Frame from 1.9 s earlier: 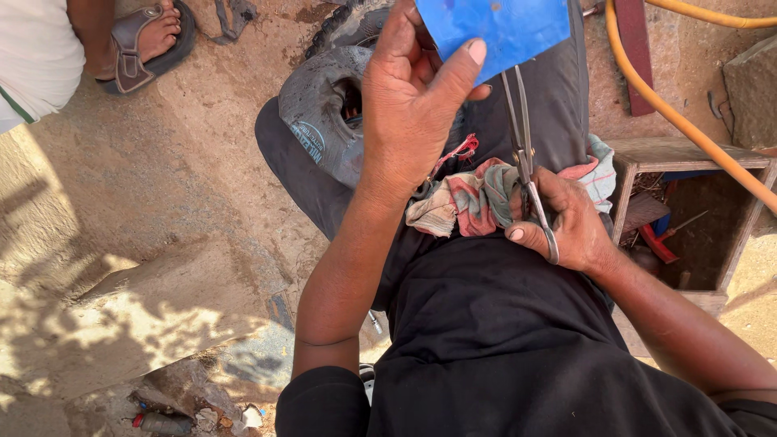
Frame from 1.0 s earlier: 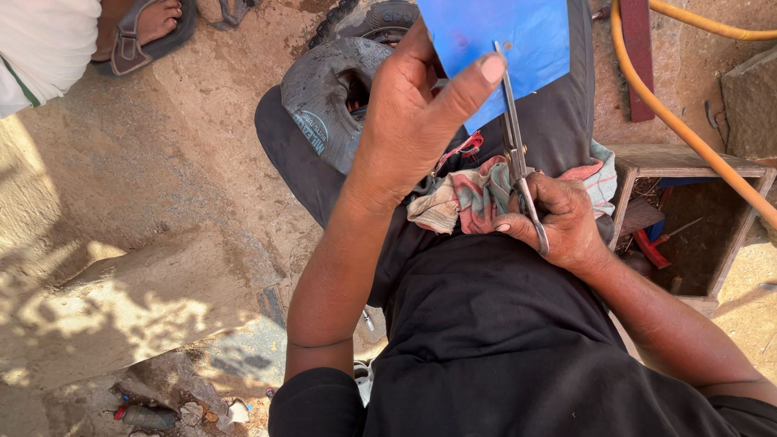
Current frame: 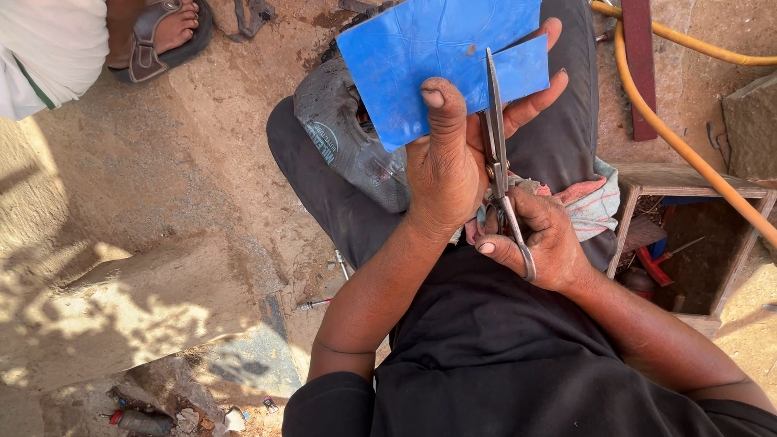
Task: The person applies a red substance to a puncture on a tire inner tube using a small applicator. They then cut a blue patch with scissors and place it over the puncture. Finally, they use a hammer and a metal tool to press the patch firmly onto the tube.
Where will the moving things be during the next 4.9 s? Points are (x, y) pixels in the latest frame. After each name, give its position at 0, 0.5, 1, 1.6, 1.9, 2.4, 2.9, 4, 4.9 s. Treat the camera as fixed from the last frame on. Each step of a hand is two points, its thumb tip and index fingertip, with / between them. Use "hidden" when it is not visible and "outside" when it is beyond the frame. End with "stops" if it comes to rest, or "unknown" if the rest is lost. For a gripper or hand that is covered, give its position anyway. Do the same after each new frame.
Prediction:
metal scissors: (499, 174) (500, 176) (492, 170) (649, 95) (717, 101) (770, 213) (546, 159) (534, 166) (536, 158)
large blue patch sheet: (439, 58) (441, 62) (432, 60) (548, 158) (594, 149) (689, 233) hidden hidden hidden
small cut tire patch: hidden hidden hidden hidden (556, 196) (520, 155) (501, 96) (512, 103) (508, 101)
left hand: (438, 99)/(487, 26) (439, 107)/(499, 39) (414, 97)/(478, 28) (545, 184)/(547, 182) (555, 202)/(561, 190) (520, 159)/(519, 151) (504, 101)/(498, 92) (519, 107)/(514, 91) (518, 101)/(520, 83)
right hand: (479, 250)/(495, 232) (478, 244)/(501, 235) (476, 246)/(494, 231) (597, 164)/(601, 151) (628, 156)/(637, 162) (693, 250)/(723, 260) (521, 227)/(518, 202) (512, 236)/(531, 224) (510, 231)/(527, 217)

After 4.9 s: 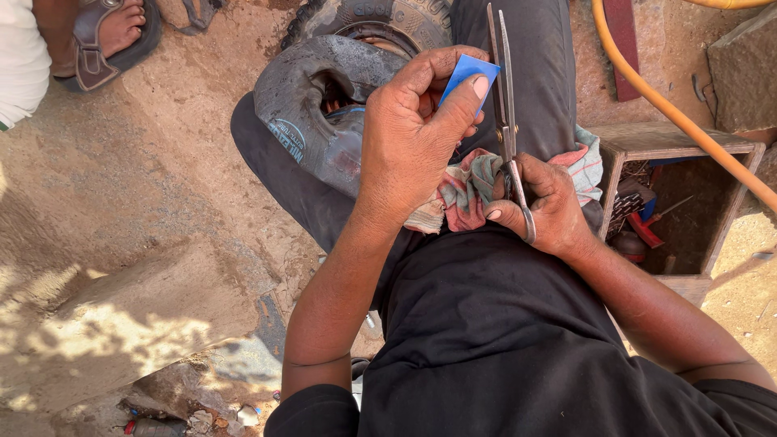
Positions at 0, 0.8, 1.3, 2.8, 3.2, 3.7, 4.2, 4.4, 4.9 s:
metal scissors: (509, 136) (504, 138) (503, 139) (495, 144) (497, 141) (504, 142) (493, 152) (493, 149) (499, 145)
small cut tire patch: (470, 83) (461, 79) (462, 82) (462, 73) (460, 80) (443, 67) (457, 88) (461, 93) (465, 93)
left hand: (479, 82)/(481, 61) (465, 76)/(447, 69) (468, 82)/(452, 71) (457, 69)/(429, 41) (459, 74)/(438, 49) (445, 68)/(421, 44) (470, 84)/(464, 62) (474, 87)/(447, 51) (474, 83)/(451, 56)
right hand: (488, 216)/(506, 198) (482, 215)/(493, 195) (482, 216)/(504, 199) (485, 225)/(484, 195) (478, 222)/(495, 201) (496, 222)/(489, 190) (485, 229)/(474, 169) (484, 227)/(482, 192) (480, 218)/(499, 203)

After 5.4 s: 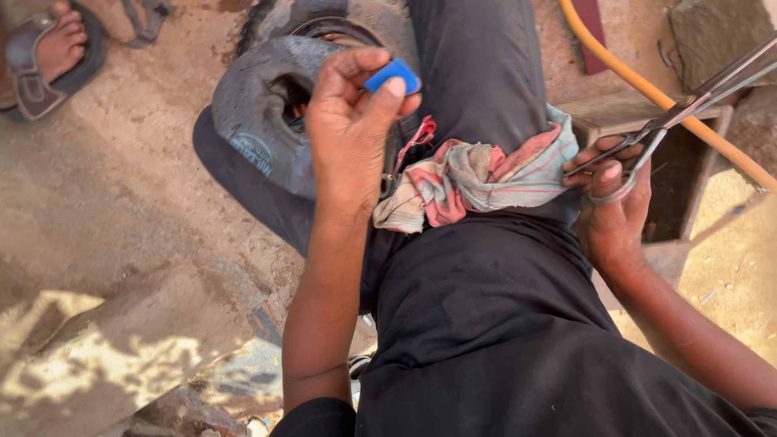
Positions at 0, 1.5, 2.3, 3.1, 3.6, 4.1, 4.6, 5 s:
small cut tire patch: (392, 80) (446, 151) (428, 168) (429, 169) (430, 167) (423, 194) (410, 140) (345, 141)
blue patch backing film: hidden hidden hidden hidden (422, 167) (415, 192) (260, 222) (260, 222)
gray rubber inner tube: (270, 112) (270, 112) (270, 112) (270, 112) (270, 112) (270, 112) (270, 112) (263, 157)
left hand: (396, 79)/(382, 56) (436, 151)/(439, 125) (419, 166)/(419, 150) (422, 168)/(412, 150) (409, 163)/(416, 158) (400, 193)/(407, 193) (321, 210)/(293, 191) (357, 171)/(333, 150)
right hand: (602, 166)/(597, 150) (472, 150)/(454, 141) (460, 163)/(446, 156) (452, 173)/(449, 173) (451, 175)/(450, 173) (444, 203)/(438, 200) (423, 133)/(431, 129) (347, 130)/(343, 122)

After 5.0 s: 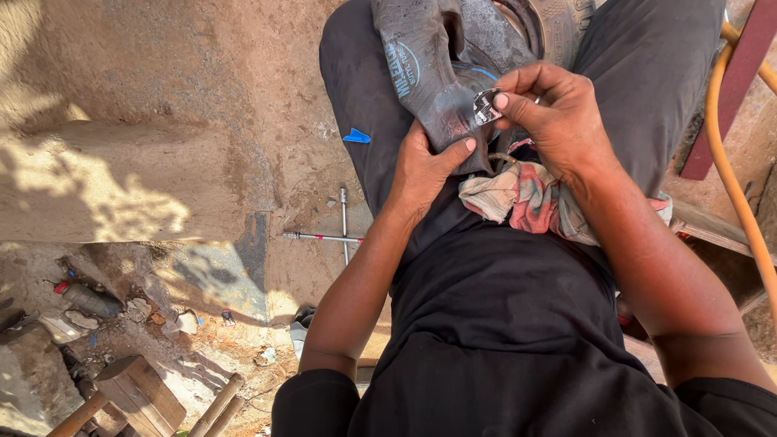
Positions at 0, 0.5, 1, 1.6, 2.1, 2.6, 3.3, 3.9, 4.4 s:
small cut tire patch: (488, 107) (467, 120) (461, 121) (457, 119) (455, 117) (455, 114) (457, 114) (449, 122) (451, 109)
gray rubber inner tube: (443, 70) (448, 73) (443, 76) (444, 76) (441, 76) (439, 77) (438, 76) (430, 82) (440, 79)
left hand: (472, 141)/(456, 109) (471, 148)/(458, 112) (468, 148)/(457, 116) (466, 149)/(455, 117) (466, 149)/(456, 118) (465, 148)/(453, 114) (468, 151)/(448, 104) (471, 151)/(442, 93) (471, 149)/(448, 88)
right hand: (498, 97)/(498, 88) (478, 109)/(481, 99) (473, 109)/(478, 103) (468, 111)/(475, 102) (467, 109)/(472, 103) (464, 110)/(477, 104) (453, 108)/(484, 53) (441, 113)/(471, 48) (446, 123)/(461, 60)

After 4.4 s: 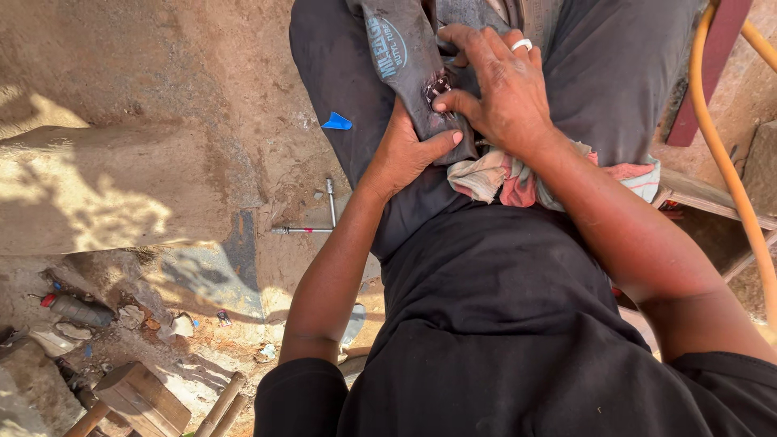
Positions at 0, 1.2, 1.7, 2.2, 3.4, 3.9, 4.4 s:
small cut tire patch: (438, 90) (377, 68) (381, 52) (391, 41) outside (358, 3) (397, 33)
gray rubber inner tube: (425, 58) outside outside outside outside outside (368, 8)
wooden block with red sandpaper: (709, 70) (709, 70) hidden hidden (486, 132) (428, 163) (431, 163)
left hand: (461, 133)/(434, 69) (352, 48)/(364, 34) (360, 29)/(374, 21) (381, 22)/(385, 18) outside outside (400, 42)/(396, 59)
right hand: (433, 106)/(446, 37) (454, 9)/outside unknown

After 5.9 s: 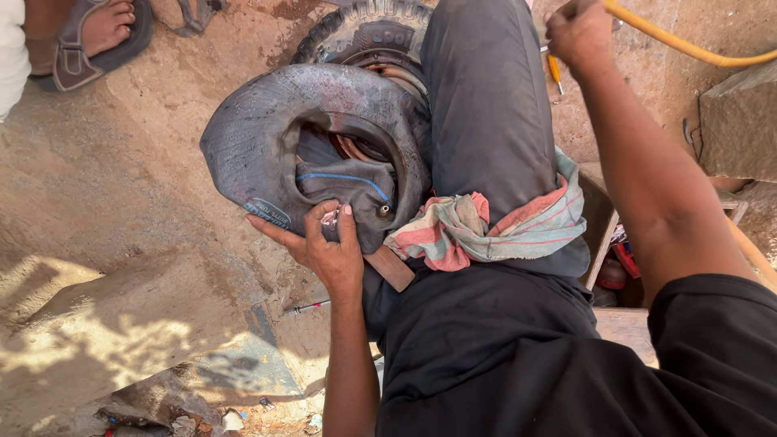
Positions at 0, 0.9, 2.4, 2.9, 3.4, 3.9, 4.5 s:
small cut tire patch: (331, 221) (336, 214) stops
gray rubber inner tube: (316, 152) (325, 158) (326, 164) stops
flat metal tire lever: hidden (576, 85) (361, 224) (339, 216) (361, 222) (339, 219) (363, 223)
left hand: (347, 208)/(333, 205) (352, 206)/(336, 201) (370, 224)/(334, 196) stops
right hand: outside/(531, 1) (526, 15)/outside (393, 251)/(360, 215) (384, 246)/(350, 210) (395, 247)/(356, 214) (395, 252)/(349, 218) (406, 253)/(347, 222)

